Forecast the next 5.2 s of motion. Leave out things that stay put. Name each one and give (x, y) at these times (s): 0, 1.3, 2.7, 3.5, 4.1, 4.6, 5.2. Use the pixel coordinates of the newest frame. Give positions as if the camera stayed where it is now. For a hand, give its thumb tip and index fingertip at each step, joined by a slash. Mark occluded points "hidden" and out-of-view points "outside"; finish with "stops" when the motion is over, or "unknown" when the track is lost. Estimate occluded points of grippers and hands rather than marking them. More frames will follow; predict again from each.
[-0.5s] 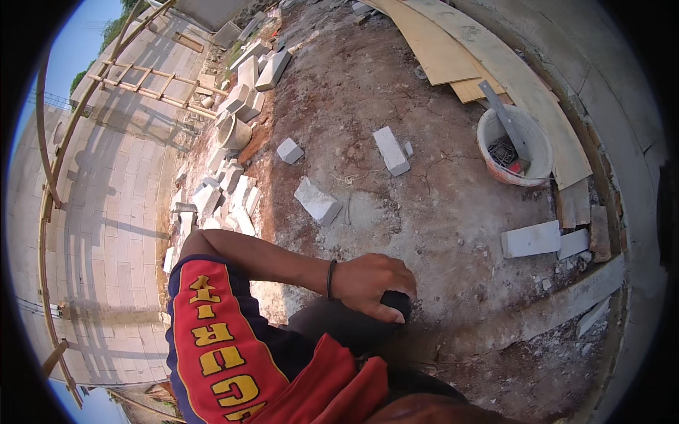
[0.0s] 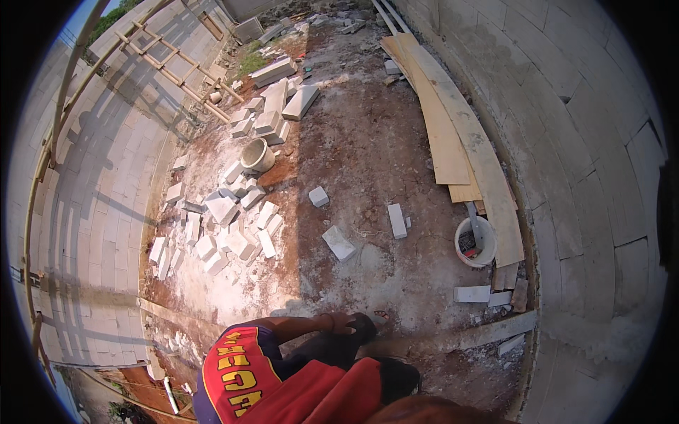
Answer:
slim metal hand tool: hidden (487, 249) hidden hidden (367, 44) hidden hidden
left hand: (357, 329)/(360, 315) (73, 104)/(93, 115) outside outside outside outside outside
right hand: (417, 391)/(421, 394) (493, 264)/(500, 267) (412, 97)/(418, 100) (383, 59)/(390, 63) (368, 43)/(374, 46) (357, 34)/(360, 35) (348, 26)/(350, 27)

